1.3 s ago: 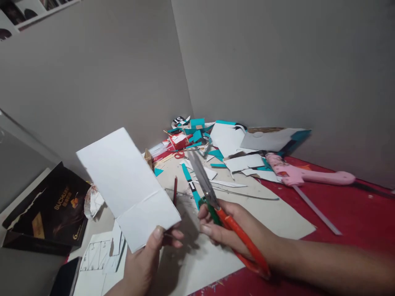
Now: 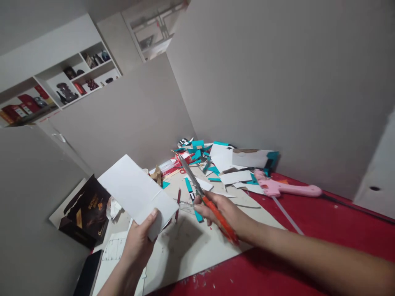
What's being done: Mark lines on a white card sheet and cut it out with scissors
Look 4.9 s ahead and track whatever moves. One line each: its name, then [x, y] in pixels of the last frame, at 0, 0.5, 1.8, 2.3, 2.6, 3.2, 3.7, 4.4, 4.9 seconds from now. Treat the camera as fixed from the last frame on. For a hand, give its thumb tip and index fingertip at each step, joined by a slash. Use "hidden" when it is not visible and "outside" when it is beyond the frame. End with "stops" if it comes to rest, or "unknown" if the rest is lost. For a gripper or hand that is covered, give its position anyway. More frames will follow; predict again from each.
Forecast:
white rectangular card sheet: [138, 196] [126, 194] [135, 194] [137, 194] [136, 194] [137, 196] stops
large scissors with orange and green handles: [202, 196] [193, 214] [196, 222] [196, 222] [196, 222] [195, 221] [192, 217] [193, 218] [194, 219]
left hand: [157, 209]/[152, 197] [143, 205]/[138, 193] [150, 207]/[149, 197] [152, 205]/[149, 196] [152, 205]/[148, 195] [153, 205]/[148, 197] [153, 205]/[147, 196] [154, 205]/[148, 196] [153, 206]/[152, 199]
right hand: [191, 209]/[196, 208] [188, 225]/[197, 230] [193, 234]/[204, 239] [192, 232]/[206, 238] [192, 233]/[208, 239] [190, 230]/[208, 238] [191, 221]/[204, 235] [191, 221]/[204, 239] [191, 225]/[206, 238]

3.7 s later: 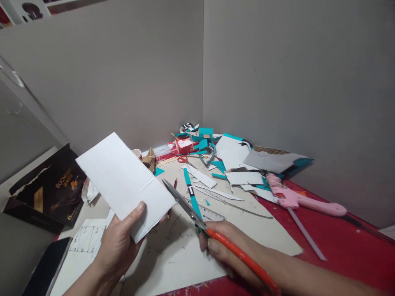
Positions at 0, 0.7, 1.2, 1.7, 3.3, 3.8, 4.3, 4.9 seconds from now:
white rectangular card sheet: [126, 186] [125, 184] [126, 186] [128, 187] [132, 191] [133, 193] [133, 194] [136, 193]
left hand: [147, 202]/[138, 185] [148, 202]/[139, 186] [148, 203]/[145, 191] [149, 203]/[148, 192] [147, 202]/[149, 190] [149, 205]/[155, 198] [149, 206]/[154, 199] [150, 207]/[152, 196]
right hand: [210, 240]/[214, 252] [208, 241]/[211, 253] [206, 244]/[214, 253] [204, 241]/[217, 251] [198, 244]/[211, 261] [199, 238]/[208, 251] unknown

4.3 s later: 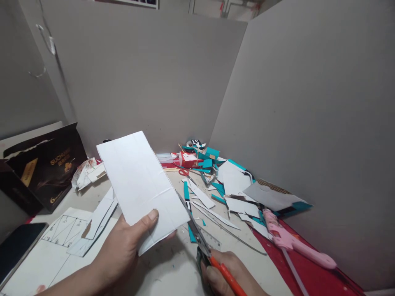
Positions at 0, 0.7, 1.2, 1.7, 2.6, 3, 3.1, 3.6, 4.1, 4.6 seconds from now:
white rectangular card sheet: [143, 191] [144, 190] [147, 193] [148, 195] [151, 196] [146, 202] [150, 206] [149, 207] [154, 213] [157, 219]
left hand: [160, 208]/[162, 202] [160, 210]/[156, 198] [163, 214]/[164, 209] [164, 214]/[167, 211] [163, 221]/[166, 204] [153, 200]/[148, 184] [154, 202]/[151, 188] [155, 203]/[150, 189] [159, 207]/[152, 191] [161, 213]/[154, 196]

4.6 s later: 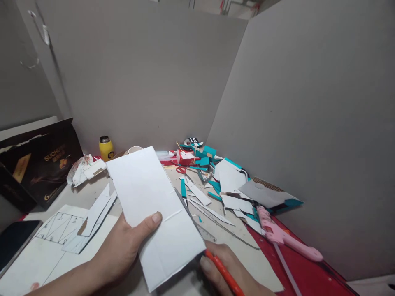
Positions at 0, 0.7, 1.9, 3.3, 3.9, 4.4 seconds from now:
white rectangular card sheet: [155, 215] [158, 222] hidden [166, 229] [165, 230] [170, 235]
large scissors with orange and green handles: [204, 248] [211, 255] [208, 236] [209, 247] [211, 250] [215, 256]
right hand: [200, 258]/[199, 273] [197, 259]/[193, 271] [194, 247]/[185, 250] [191, 262]/[194, 273] [195, 261]/[196, 273] [192, 264]/[187, 266]

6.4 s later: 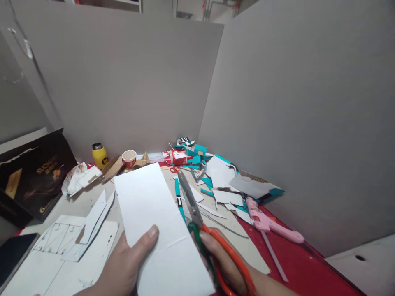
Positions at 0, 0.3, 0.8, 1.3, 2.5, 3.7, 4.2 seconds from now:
white rectangular card sheet: [162, 234] [169, 250] [155, 244] [156, 244] [156, 242] [156, 242] [159, 245]
large scissors with orange and green handles: [198, 222] [209, 232] [191, 233] [193, 236] [196, 244] [203, 252] [203, 249]
left hand: [156, 223]/[154, 211] [167, 239]/[169, 215] [146, 207]/[137, 195] [146, 207]/[140, 194] [146, 206]/[137, 194] [145, 208]/[143, 196] [148, 210]/[150, 200]
right hand: [199, 231]/[190, 259] [193, 255]/[178, 259] [187, 248]/[189, 257] [186, 252]/[185, 262] [185, 255]/[195, 267] [188, 261]/[189, 265] [188, 263]/[191, 266]

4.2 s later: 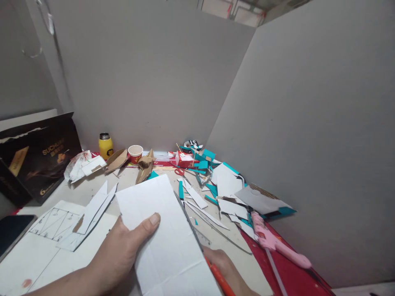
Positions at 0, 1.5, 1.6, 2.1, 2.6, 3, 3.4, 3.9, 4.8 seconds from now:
white rectangular card sheet: [165, 248] [170, 251] [170, 255] [172, 255] [174, 258] [175, 261] [174, 262] [175, 266] [161, 226]
large scissors with orange and green handles: [207, 258] [209, 262] [208, 261] [208, 260] [209, 262] [208, 258] [208, 259] [205, 243] [214, 238]
left hand: [158, 210]/[157, 198] [162, 217]/[157, 200] stops
right hand: [191, 271]/[191, 274] [183, 280]/[179, 267] [182, 277]/[178, 267] [185, 266]/[181, 268] [182, 279]/[177, 268] [185, 273]/[181, 269] [188, 283]/[181, 268] [192, 250]/[186, 265] [195, 249]/[203, 264]

